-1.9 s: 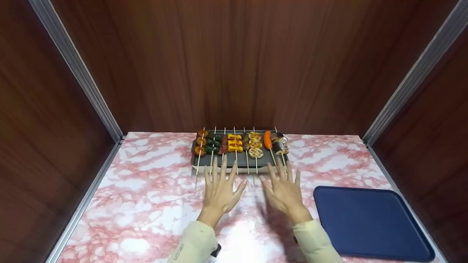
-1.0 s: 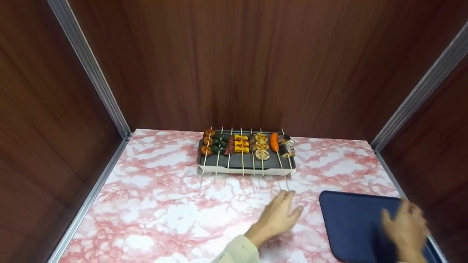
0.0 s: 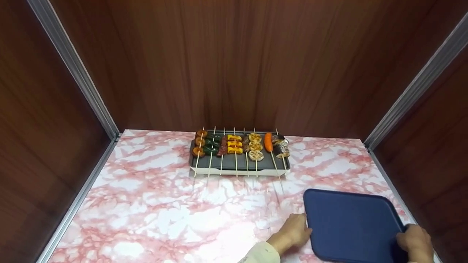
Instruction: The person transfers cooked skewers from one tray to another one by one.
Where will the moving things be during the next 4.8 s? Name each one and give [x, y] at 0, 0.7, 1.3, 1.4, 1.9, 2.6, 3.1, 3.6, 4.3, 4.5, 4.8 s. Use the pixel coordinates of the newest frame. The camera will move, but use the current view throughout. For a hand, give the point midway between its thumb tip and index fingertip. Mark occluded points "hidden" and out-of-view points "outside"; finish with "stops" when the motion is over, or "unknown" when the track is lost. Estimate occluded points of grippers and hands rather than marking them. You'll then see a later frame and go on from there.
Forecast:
dark blue tray: [355, 226] [355, 225] [332, 219] [324, 219] [297, 215] [264, 211] [250, 211] [244, 214] [238, 215] [236, 215] [234, 215]
left hand: [313, 225] [311, 224] [284, 219] [278, 217] [251, 210] [220, 208] [207, 209] [201, 212] [195, 213] stops
right hand: [405, 228] [408, 227] [384, 220] [377, 219] [346, 213] [313, 206] [299, 207] unknown

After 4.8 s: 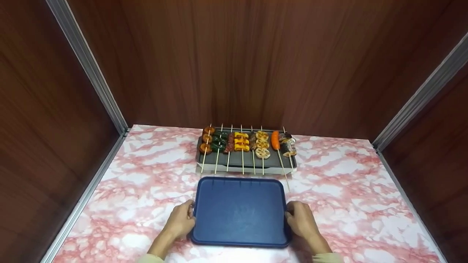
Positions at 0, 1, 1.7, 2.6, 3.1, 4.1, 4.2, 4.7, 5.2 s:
silvery fish skewer: [288, 146] [288, 146] [288, 146] [288, 146] [288, 146] [289, 146] [288, 146] [291, 143] [299, 142]
left hand: [198, 209] [204, 199] stops
right hand: [289, 209] [290, 208] [289, 208] [296, 196] [301, 168] [297, 166] [297, 165] [300, 163] [308, 166]

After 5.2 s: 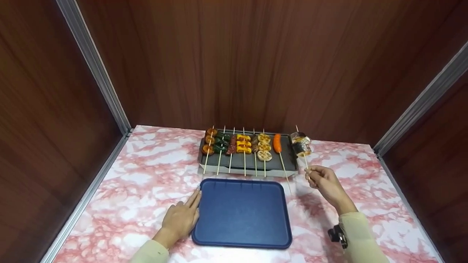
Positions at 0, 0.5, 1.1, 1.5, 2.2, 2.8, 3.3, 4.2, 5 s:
silvery fish skewer: [301, 145] [310, 150] [303, 165] [291, 182] [277, 197] [284, 203] stops
right hand: [309, 169] [317, 178] [312, 197] [301, 216] [290, 232] [294, 234] [294, 239] [293, 234] [293, 234]

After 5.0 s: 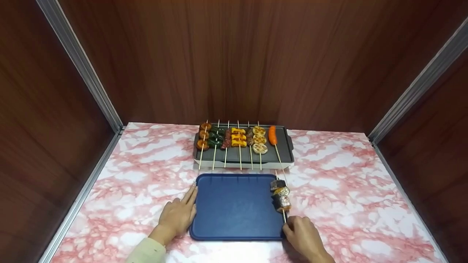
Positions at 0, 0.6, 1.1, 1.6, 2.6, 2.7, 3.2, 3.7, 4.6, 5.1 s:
orange sausage skewer: [272, 136] [272, 136] [272, 136] [272, 136] [272, 136] [272, 136] [272, 136] [272, 137] [288, 133] [294, 144]
right hand: [290, 225] [292, 220] [304, 198] [305, 172] [284, 169] [282, 169] [282, 168] [282, 168] [298, 174] [304, 191]

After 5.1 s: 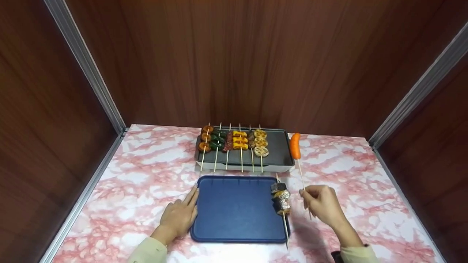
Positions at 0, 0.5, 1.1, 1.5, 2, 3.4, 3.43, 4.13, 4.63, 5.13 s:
orange sausage skewer: [295, 147] [289, 163] [278, 184] [272, 190] [269, 191] stops
right hand: [304, 194] [303, 214] [294, 233] [290, 236] [283, 235] [281, 233] [281, 233] [279, 234] [283, 230] unknown

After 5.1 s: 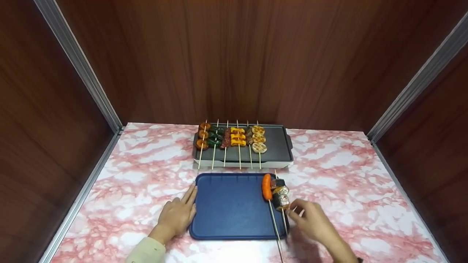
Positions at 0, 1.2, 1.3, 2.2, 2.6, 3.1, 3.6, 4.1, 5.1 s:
lotus root skewer: [259, 140] [259, 140] [259, 140] [258, 140] [261, 140] [268, 138] [283, 138] [290, 143] [279, 177]

